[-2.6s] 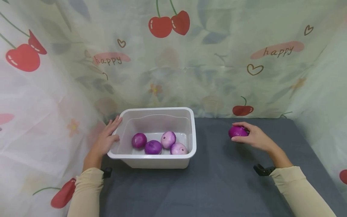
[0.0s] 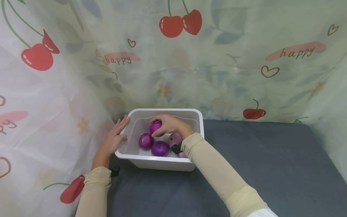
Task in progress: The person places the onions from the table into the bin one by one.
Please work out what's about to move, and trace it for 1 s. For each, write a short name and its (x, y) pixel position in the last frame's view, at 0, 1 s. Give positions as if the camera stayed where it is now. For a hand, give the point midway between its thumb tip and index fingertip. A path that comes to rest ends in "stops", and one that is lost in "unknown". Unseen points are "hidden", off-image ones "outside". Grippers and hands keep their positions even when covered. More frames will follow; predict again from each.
dark purple onion: (157, 128) (163, 140)

